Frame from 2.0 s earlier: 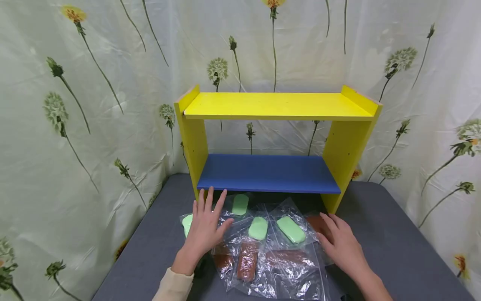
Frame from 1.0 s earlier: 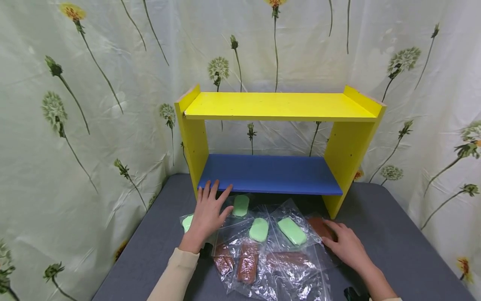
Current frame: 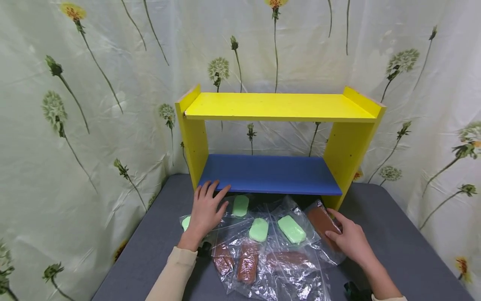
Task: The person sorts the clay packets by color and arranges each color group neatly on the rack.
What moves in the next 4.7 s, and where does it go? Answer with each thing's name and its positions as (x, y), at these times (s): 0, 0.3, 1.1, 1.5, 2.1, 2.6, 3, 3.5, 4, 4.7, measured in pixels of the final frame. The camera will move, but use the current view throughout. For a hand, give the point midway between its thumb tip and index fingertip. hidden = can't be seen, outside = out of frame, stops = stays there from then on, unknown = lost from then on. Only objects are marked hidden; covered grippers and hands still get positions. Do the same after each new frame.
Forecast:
brown clay packet in clear bag: (324, 225) (323, 219) (333, 198) (334, 190) (334, 180) (336, 162) (334, 144) (332, 122) (335, 100) (335, 88)
left hand: (226, 195) (221, 193) (200, 184) (197, 182) (192, 179) stops
right hand: (326, 222) (326, 215) (338, 197) (338, 191) (341, 183) (342, 166) (341, 145) (337, 122) (338, 102) (335, 85)

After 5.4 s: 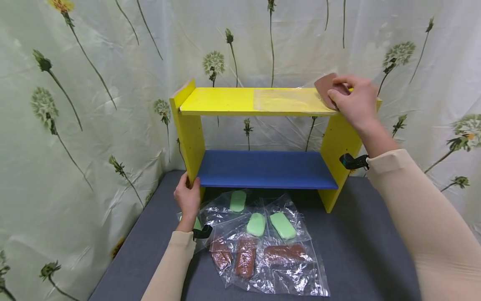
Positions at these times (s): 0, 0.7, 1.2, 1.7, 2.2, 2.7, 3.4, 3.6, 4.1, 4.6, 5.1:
brown clay packet in clear bag: (328, 90) (326, 98) (328, 98) (333, 99) stops
right hand: (330, 83) (330, 91) (333, 88) (342, 90) (344, 103) (333, 134) (308, 184) (300, 194) (280, 219) (271, 242) (274, 253)

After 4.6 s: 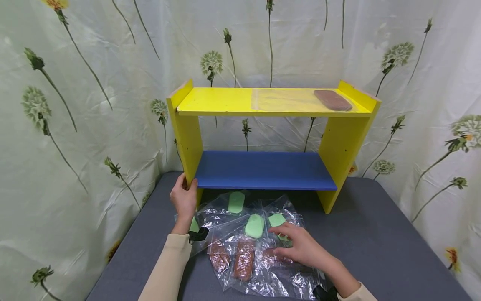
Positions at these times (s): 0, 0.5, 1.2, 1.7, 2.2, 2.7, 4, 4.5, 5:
brown clay packet in clear bag: (244, 259) (244, 259) (244, 259) (244, 259) (250, 257) (249, 259) (272, 261) stops
green clay packet in clear bag: (279, 222) (279, 222) (288, 222) (288, 217) stops
right hand: (269, 243) (273, 255) (283, 261) (284, 259) (277, 245) (280, 239) (269, 248) (266, 255) (269, 256)

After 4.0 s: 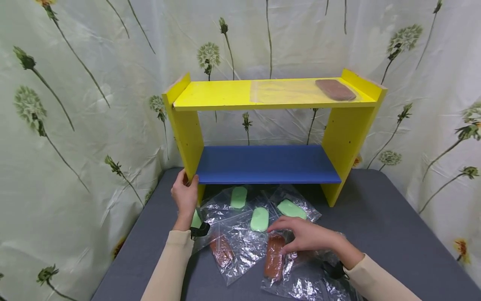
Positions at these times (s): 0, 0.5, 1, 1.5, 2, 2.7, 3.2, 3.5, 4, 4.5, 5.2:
brown clay packet in clear bag: (274, 257) (274, 259) (274, 259) (273, 249) (272, 217) (273, 182) (277, 155) (282, 133) (288, 97) (296, 70) (296, 63)
right hand: (272, 244) (269, 250) (272, 252) (277, 244) (278, 220) (282, 189) (289, 162) (293, 139) (299, 106) (302, 83) (297, 77)

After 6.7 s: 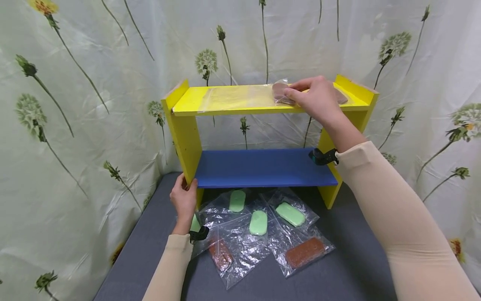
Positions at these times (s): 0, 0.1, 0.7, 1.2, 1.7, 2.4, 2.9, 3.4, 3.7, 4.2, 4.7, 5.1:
brown clay packet in clear bag: (305, 252) (305, 252) (305, 252) (305, 252) (305, 252) (305, 252) (305, 252) (303, 254) (303, 252) (300, 248) (297, 241) (296, 232)
right hand: (284, 89) (283, 89) (291, 86) (302, 103) (292, 154) (288, 204) (295, 235) (301, 254) (303, 255) (301, 250) (298, 241) (297, 235)

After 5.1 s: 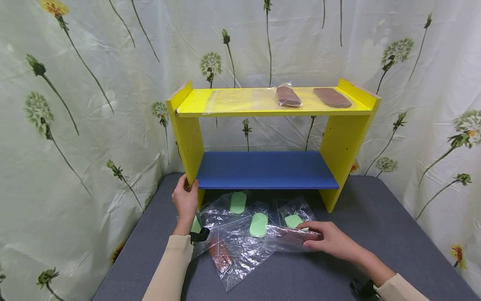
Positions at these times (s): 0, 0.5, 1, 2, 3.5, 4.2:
brown clay packet in clear bag: (298, 234) (296, 218) (294, 211) (295, 148) (275, 80) (249, 94)
green clay packet in clear bag: (295, 223) (300, 233) (299, 231) stops
right hand: (298, 238) (301, 225) (300, 214) (298, 146) (280, 72) (255, 94)

